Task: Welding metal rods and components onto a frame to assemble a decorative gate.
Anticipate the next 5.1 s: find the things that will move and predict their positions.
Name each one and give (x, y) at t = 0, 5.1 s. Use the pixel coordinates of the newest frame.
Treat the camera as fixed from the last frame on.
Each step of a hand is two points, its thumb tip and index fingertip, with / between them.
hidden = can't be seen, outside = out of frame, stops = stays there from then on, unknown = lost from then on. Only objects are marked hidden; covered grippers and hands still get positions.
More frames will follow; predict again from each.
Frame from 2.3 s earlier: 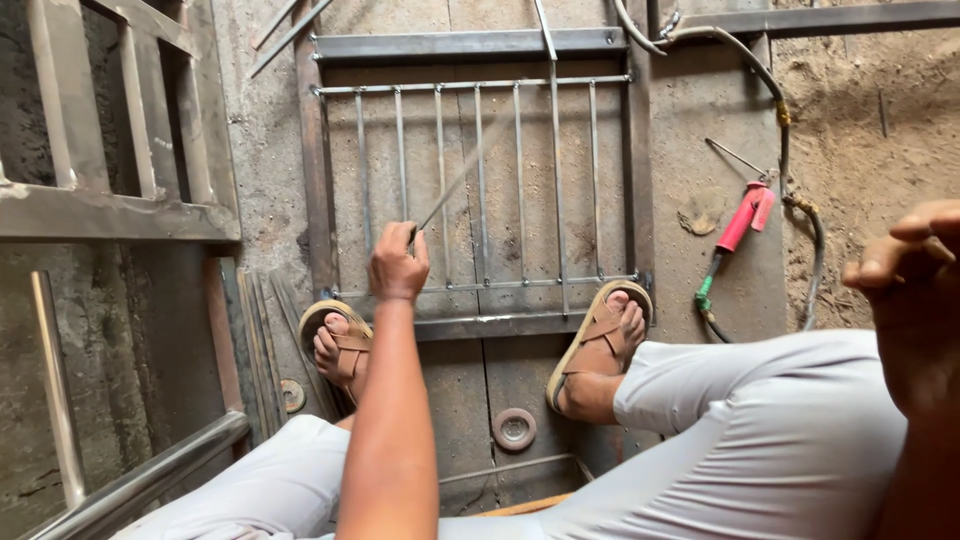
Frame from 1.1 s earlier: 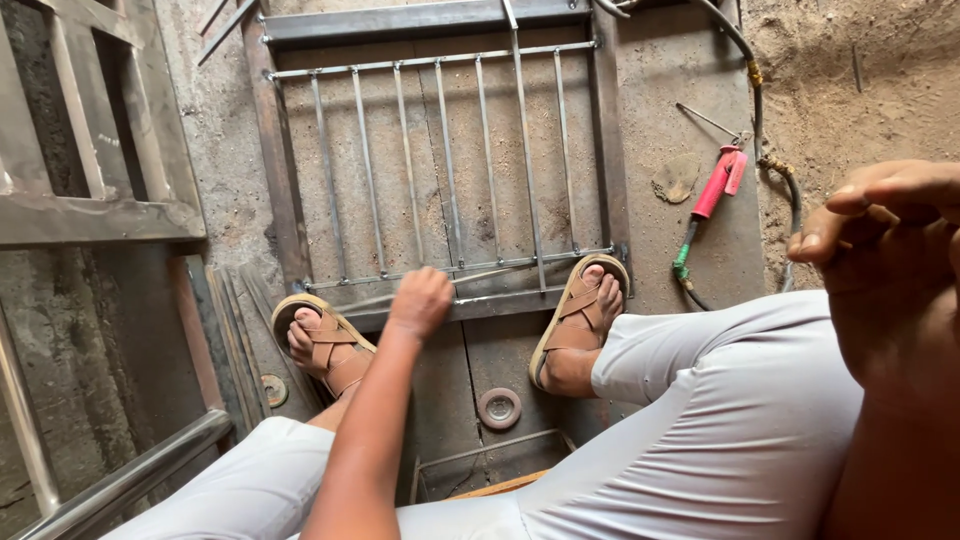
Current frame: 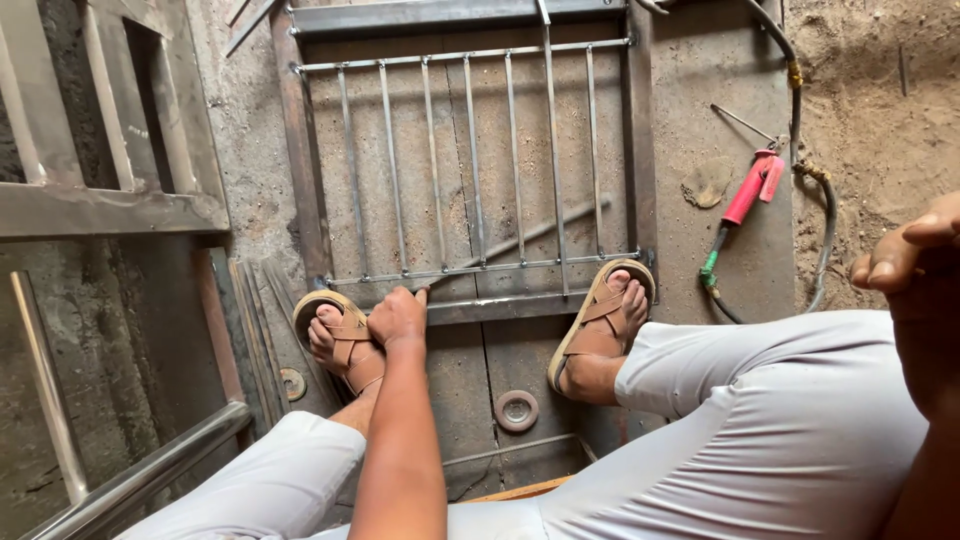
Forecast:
thin square steel rod: (495, 252) (427, 173)
left hand: (425, 289)/(403, 302) (444, 202)/(414, 213)

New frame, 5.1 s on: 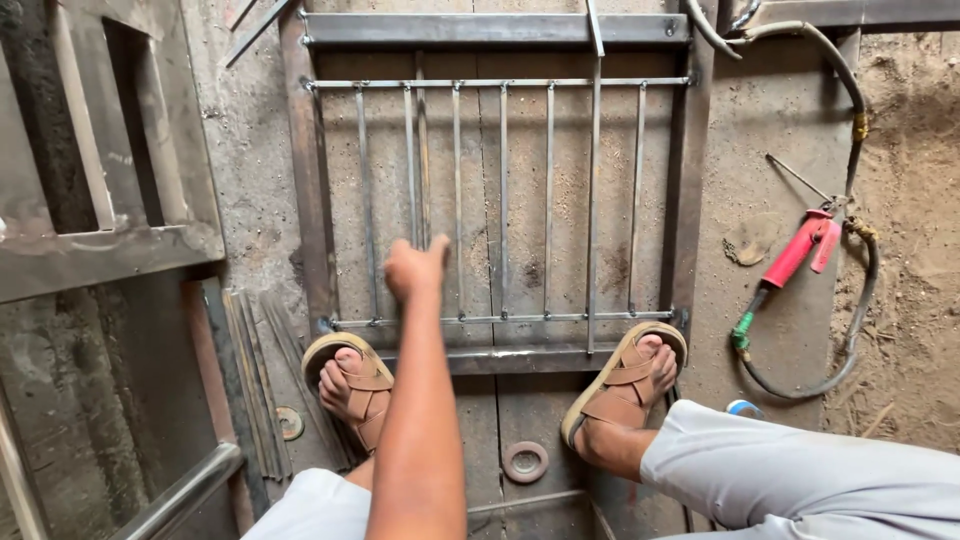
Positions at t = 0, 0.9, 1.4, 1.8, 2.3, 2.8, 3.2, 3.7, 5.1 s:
left hand: (442, 238)/(406, 246) (435, 251)/(420, 247) (429, 235)/(414, 225) (439, 232)/(412, 221) (425, 229)/(407, 217) (423, 235)/(400, 219) (418, 230)/(405, 221) (423, 235)/(409, 233) (410, 232)/(411, 217)

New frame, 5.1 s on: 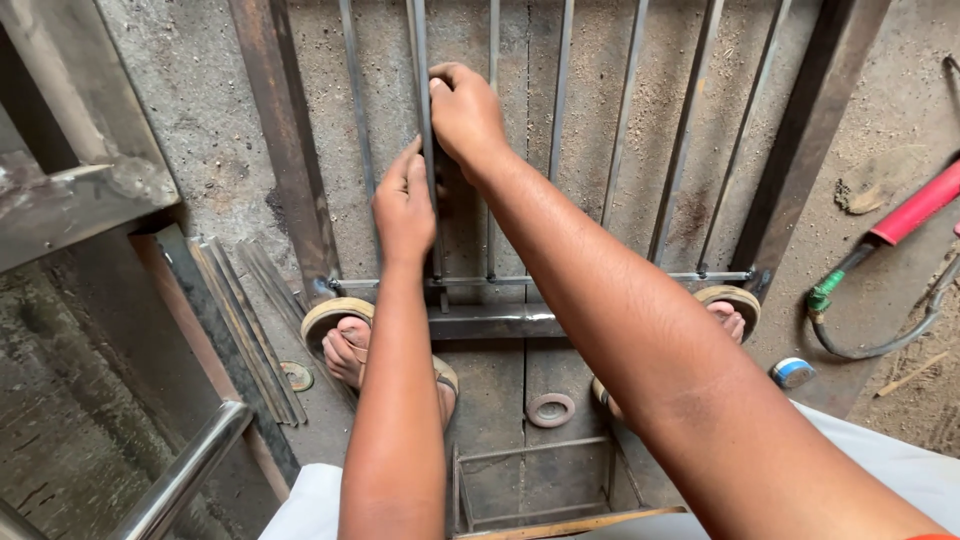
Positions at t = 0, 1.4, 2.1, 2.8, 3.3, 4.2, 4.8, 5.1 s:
thin square steel rod: (426, 127) (415, 122) (437, 124) (447, 156) (464, 241) (464, 244) (461, 324) (485, 321)
left hand: (415, 156)/(414, 133) (433, 159)/(389, 132) (431, 161)/(415, 153) (446, 196)/(463, 170) (446, 235)/(451, 216) (434, 220)/(438, 222) (465, 259)/(446, 273) (524, 340)/(499, 356)
right hand: (437, 79)/(432, 69) (399, 102)/(425, 61) (395, 81)/(426, 43) (534, 269)/(538, 247) (578, 307)/(577, 296) (559, 351)/(568, 324) (565, 333)/(554, 314) (563, 326)/(563, 322)

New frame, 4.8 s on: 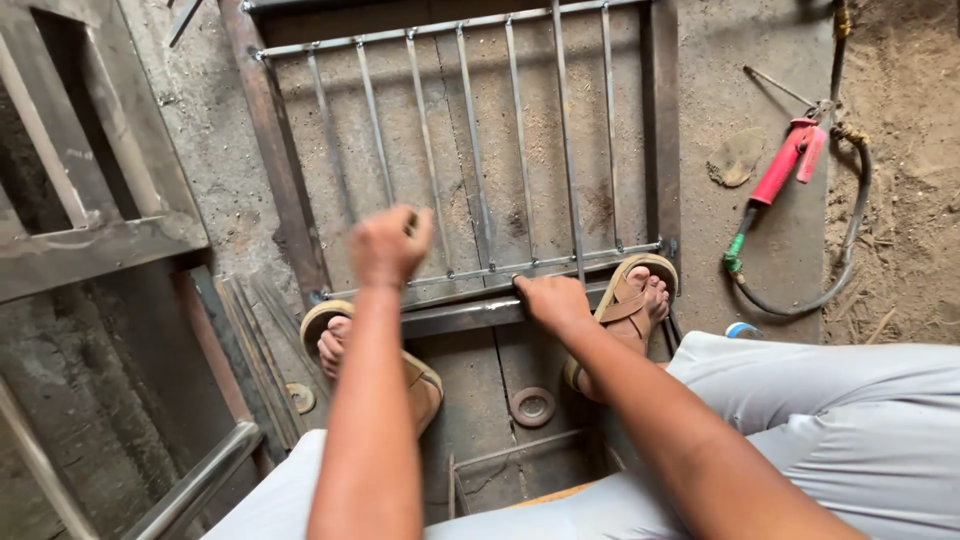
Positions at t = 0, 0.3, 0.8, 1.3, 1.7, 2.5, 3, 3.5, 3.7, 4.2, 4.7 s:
thin square steel rod: (442, 297) (463, 297) (387, 294) outside (620, 167) (734, 201) (741, 205) (742, 214) stops
red welding electrode holder with cable: (785, 162) (785, 162) (785, 162) (785, 162) (770, 176) outside (945, 309) (927, 320) (938, 326) (954, 319) (955, 315)
left hand: (425, 211)/(415, 227) (476, 263)/(462, 286) (183, 287)/(232, 255) (582, 204)/(561, 226) (548, 224)/(530, 226) (675, 189)/(667, 180) (674, 182)/(671, 181) (681, 186)/(674, 186) (686, 189)/(678, 188) (677, 184)/(670, 184) (680, 194)/(678, 194)
right hand: (528, 292)/(518, 281) (528, 291)/(528, 290) (469, 293)/(472, 270) (721, 106)/(692, 79) (803, 179)/(776, 189) outside (925, 292)/outside (911, 301)/(937, 323) (923, 305)/(947, 329) (932, 303)/outside (906, 299)/outside

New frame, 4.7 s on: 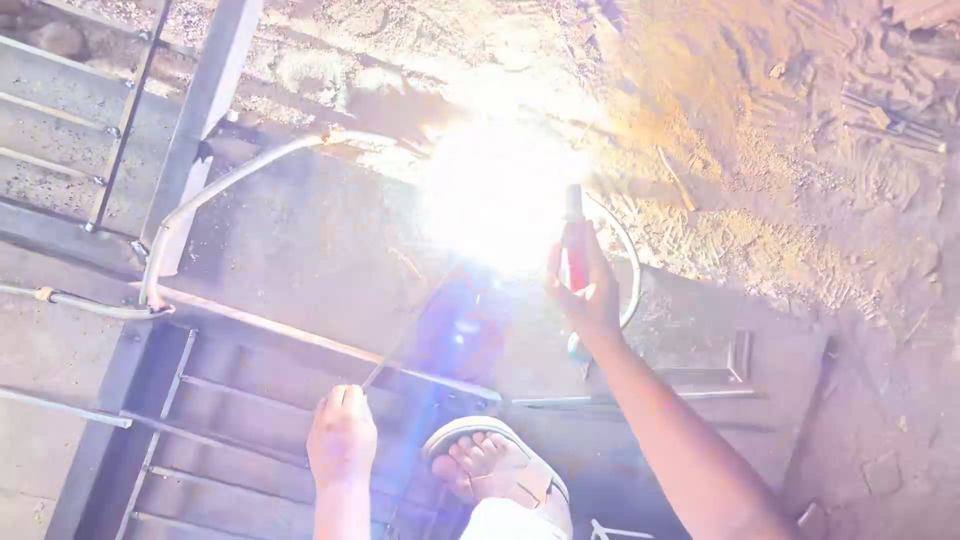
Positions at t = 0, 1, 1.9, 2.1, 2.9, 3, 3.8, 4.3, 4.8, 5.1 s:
thin square steel rod: (414, 321) (412, 324) (420, 332) (416, 332) (422, 347) (360, 410) outside outside outside outside
red welding electrode holder with cable: (574, 258) (561, 251) (584, 269) (580, 268) (578, 313) (547, 313) (483, 465) stops
left hand: (362, 401)/(360, 405) (368, 405)/(364, 408) (371, 412)/(364, 417) (369, 413)/(362, 419) (369, 467)/(363, 456) outside outside outside outside outside
right hand: (544, 278)/(590, 219) (541, 272)/(583, 210) (558, 288)/(596, 238) (555, 288)/(593, 238) (536, 334)/(588, 284) (513, 334)/(558, 285) unknown

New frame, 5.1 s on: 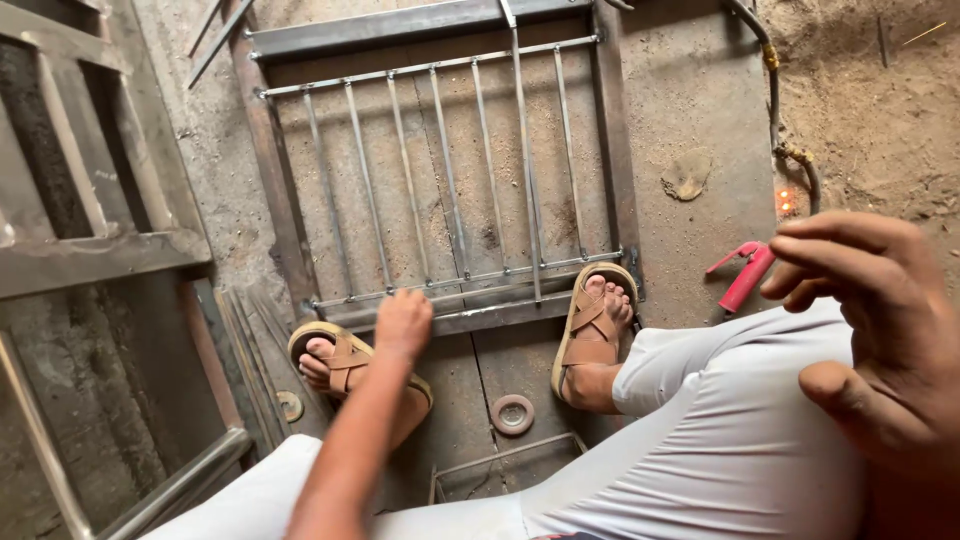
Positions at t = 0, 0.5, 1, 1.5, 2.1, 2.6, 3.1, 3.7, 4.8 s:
thin square steel rod: (442, 299) (470, 280) (464, 253) (467, 268) (453, 233) (425, 205) (411, 214) (422, 216) (393, 207)
left hand: (420, 309)/(420, 310) (429, 298)/(428, 304) (469, 252)/(460, 254) (488, 246)/(488, 245) (447, 249)/(422, 230) (436, 206)/(403, 195) (433, 205)/(404, 191) (409, 204)/(384, 197) (399, 209)/(383, 205)
right hand: (819, 372)/(803, 235) (808, 371)/(779, 255) (798, 378)/(761, 281) (790, 390)/(776, 293) (784, 403)/(766, 301) (762, 402)/(758, 305) (774, 372)/(748, 316) (806, 396)/(782, 347) (826, 394)/(797, 324)

